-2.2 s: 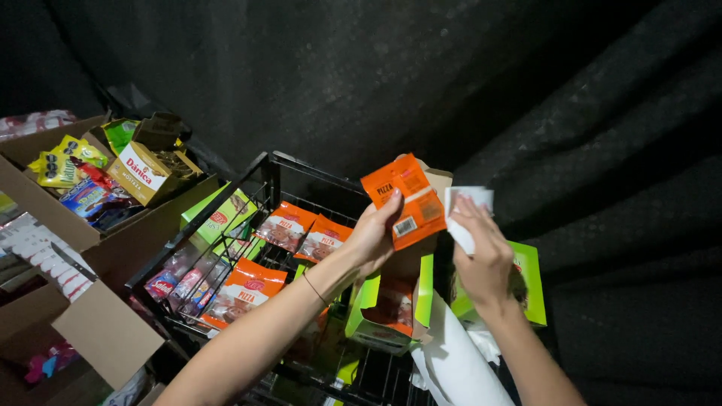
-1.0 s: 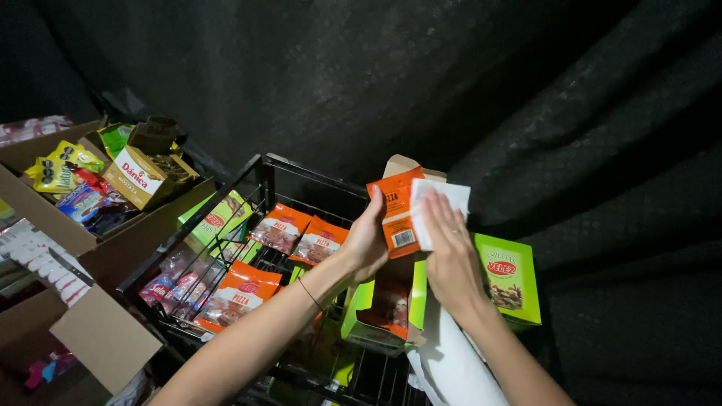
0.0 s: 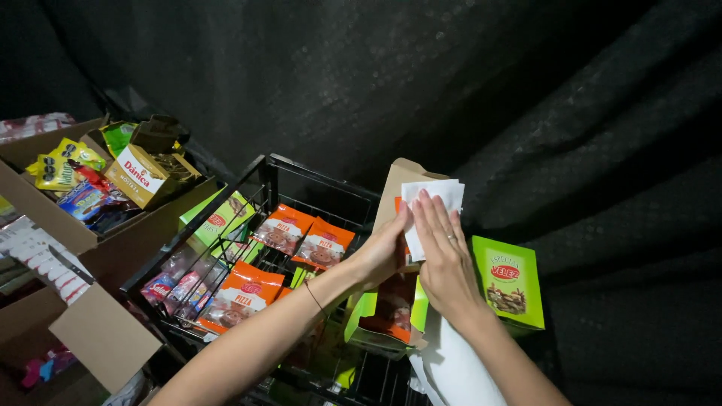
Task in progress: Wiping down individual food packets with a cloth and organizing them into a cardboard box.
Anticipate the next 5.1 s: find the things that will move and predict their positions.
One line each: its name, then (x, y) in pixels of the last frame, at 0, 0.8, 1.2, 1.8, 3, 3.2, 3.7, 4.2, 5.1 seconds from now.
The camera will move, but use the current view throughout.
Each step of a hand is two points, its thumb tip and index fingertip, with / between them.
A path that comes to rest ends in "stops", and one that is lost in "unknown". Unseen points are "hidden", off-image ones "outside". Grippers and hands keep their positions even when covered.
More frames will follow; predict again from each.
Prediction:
white paper cloth: (432, 205) (419, 223) (430, 243) (477, 239) (435, 285) (437, 257) (439, 235) (439, 227) (451, 242)
orange pizza seasoning packet: (403, 226) (398, 199) (420, 214) (434, 248) (394, 305) stops
orange pizza seasoning packet: (324, 245) (324, 245) (324, 245) (324, 245) (324, 245) (324, 245) (336, 243) (347, 177) (405, 208)
left hand: (404, 204)/(429, 209) (374, 191)/(410, 191) (416, 213)/(422, 178) (401, 207)/(410, 188) (391, 202)/(399, 192) (355, 190)/(355, 181) (324, 231)/(320, 223) (352, 175)/(337, 168) (397, 198)/(415, 200)
right hand: (441, 252)/(419, 201) (429, 262)/(411, 213) (403, 255)/(427, 209) (458, 234)/(468, 204) (423, 264)/(428, 243) (436, 237)/(446, 215) (445, 233)/(458, 204) (454, 229)/(454, 217) (445, 232)/(452, 214)

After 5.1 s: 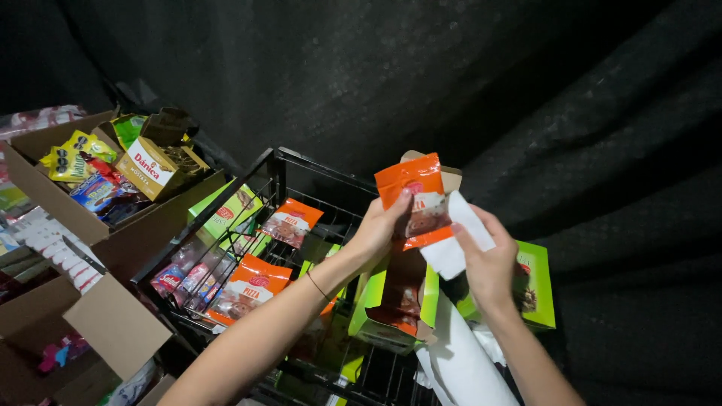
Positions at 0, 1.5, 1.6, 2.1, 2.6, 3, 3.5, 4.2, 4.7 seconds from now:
white paper cloth: (460, 237) (487, 203) (461, 208) (430, 219) (466, 205) (432, 217) (439, 212) (441, 208) (465, 201)
orange pizza seasoning packet: (414, 201) (409, 200) (408, 204) (405, 194) (416, 208) (418, 195) (424, 211) (422, 244) (421, 231)
left hand: (406, 191)/(424, 193) (392, 185)/(419, 186) (391, 182)/(420, 187) (374, 180)/(423, 185) (378, 181)/(423, 190) (378, 182)/(424, 193) (389, 185)/(429, 196) (397, 189)/(435, 205) (398, 188)/(432, 198)
right hand: (454, 226)/(462, 208) (492, 227)/(481, 198) (472, 238)/(451, 207) (432, 256)/(404, 225) (470, 229)/(461, 194) (432, 261)/(400, 221) (440, 259)/(412, 216) (439, 251)/(410, 212) (458, 239)/(442, 197)

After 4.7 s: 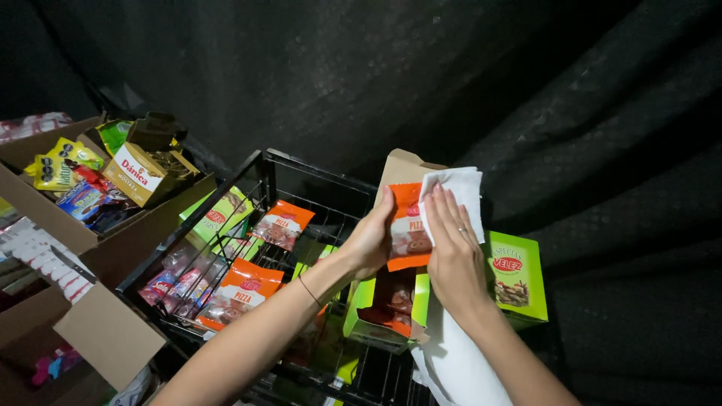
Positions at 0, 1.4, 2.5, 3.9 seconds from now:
white paper cloth: (455, 197) (452, 234) (408, 237) (423, 206)
orange pizza seasoning packet: (408, 228) (412, 199) (394, 189) (393, 193)
left hand: (388, 187)/(423, 195) (399, 197)/(391, 165) (376, 181)/(402, 187) (367, 182)/(409, 183)
right hand: (449, 235)/(432, 194) (430, 229)/(435, 204) (404, 266)/(382, 251) (432, 253)/(402, 204)

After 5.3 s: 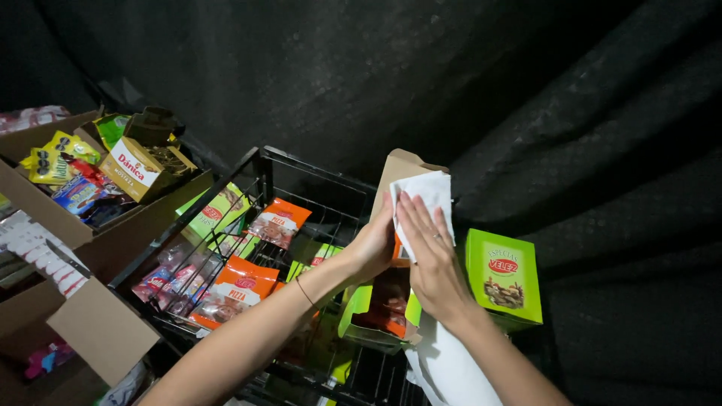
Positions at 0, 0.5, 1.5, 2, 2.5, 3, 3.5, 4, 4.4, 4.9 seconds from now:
white paper cloth: (424, 203) (435, 195) (426, 225) (468, 226) (427, 290) (436, 281) (446, 228) (451, 233) (450, 233) (453, 222)
orange pizza seasoning packet: (402, 242) (410, 223) (413, 210) (430, 238) (397, 280) (397, 294) stops
orange pizza seasoning packet: (279, 222) (279, 222) (279, 222) (279, 222) (279, 222) (279, 222) (279, 222) (305, 221) (303, 220) (371, 195)
left hand: (388, 192)/(419, 198) (403, 203)/(426, 203) (386, 192)/(419, 175) (392, 192)/(414, 188) (387, 190)/(403, 192) (383, 186)/(401, 193) (365, 194)/(357, 193) (298, 224)/(286, 204) (294, 219)/(279, 193) (373, 191)/(367, 159)
right hand: (428, 253)/(402, 204) (445, 238)/(433, 189) (409, 240)/(432, 201) (448, 228)/(464, 200) (409, 257)/(415, 247) (438, 259)/(437, 253) (457, 223)/(455, 214) (460, 228)/(458, 219) (459, 229)/(456, 221) (467, 218)/(464, 208)

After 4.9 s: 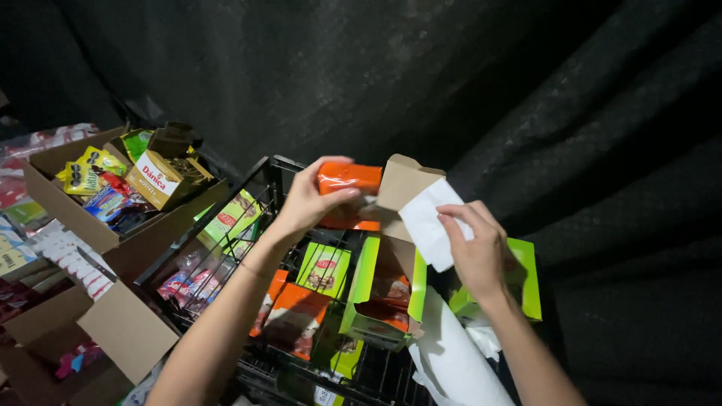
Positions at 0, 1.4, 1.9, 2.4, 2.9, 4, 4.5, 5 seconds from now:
white paper cloth: (432, 221) (400, 202) (411, 208) (401, 223) (438, 202) (396, 209) (414, 199) (414, 194)
orange pizza seasoning packet: (349, 195) (372, 183) (368, 188) (371, 186) (374, 194) (381, 188) (381, 216) (388, 232)
left hand: (356, 193)/(351, 163) (366, 181)/(398, 185) (362, 179)/(402, 185) (360, 177)/(403, 182) (361, 177)/(397, 183) (351, 178)/(399, 183) (368, 183)/(405, 187) (383, 186)/(422, 207)
right hand: (444, 217)/(442, 208) (399, 233)/(380, 211) (408, 229)/(392, 219) (400, 241)/(386, 237) (437, 214)/(422, 208) (389, 236)/(377, 203) (402, 228)/(392, 192) (404, 228)/(390, 197)

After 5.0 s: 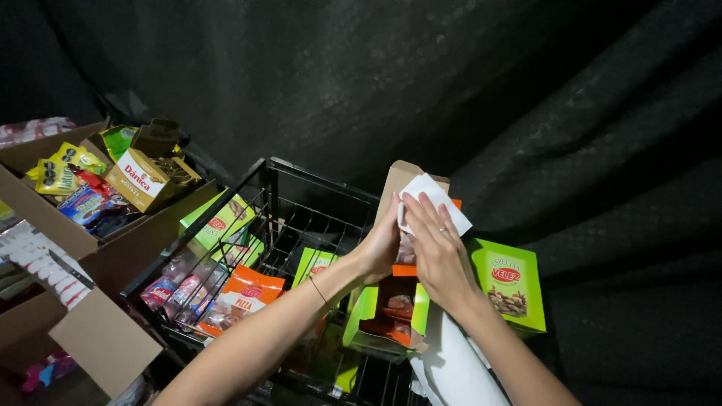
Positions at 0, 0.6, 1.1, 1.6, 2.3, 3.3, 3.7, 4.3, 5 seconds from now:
white paper cloth: (431, 203) (418, 217) (426, 215) (443, 240) (455, 216) (422, 221) (421, 210) (440, 192) (416, 209)
orange pizza seasoning packet: (407, 242) (402, 204) (416, 210) (418, 201) (393, 190) (386, 184) (387, 186) (405, 205) (430, 196)
left hand: (397, 193)/(434, 214) (376, 186)/(405, 173) (408, 197)/(405, 167) (416, 205)/(420, 190) (375, 181)/(398, 178) (367, 179)/(395, 180) (378, 181)/(408, 181) (380, 185)/(420, 186) (378, 187)/(426, 192)
right hand: (420, 237)/(407, 205) (402, 247)/(398, 210) (414, 233)/(418, 201) (435, 219)/(435, 205) (455, 215)/(459, 201) (424, 244)/(403, 225) (437, 241)/(410, 215) (444, 229)/(430, 193) (414, 247)/(396, 214)

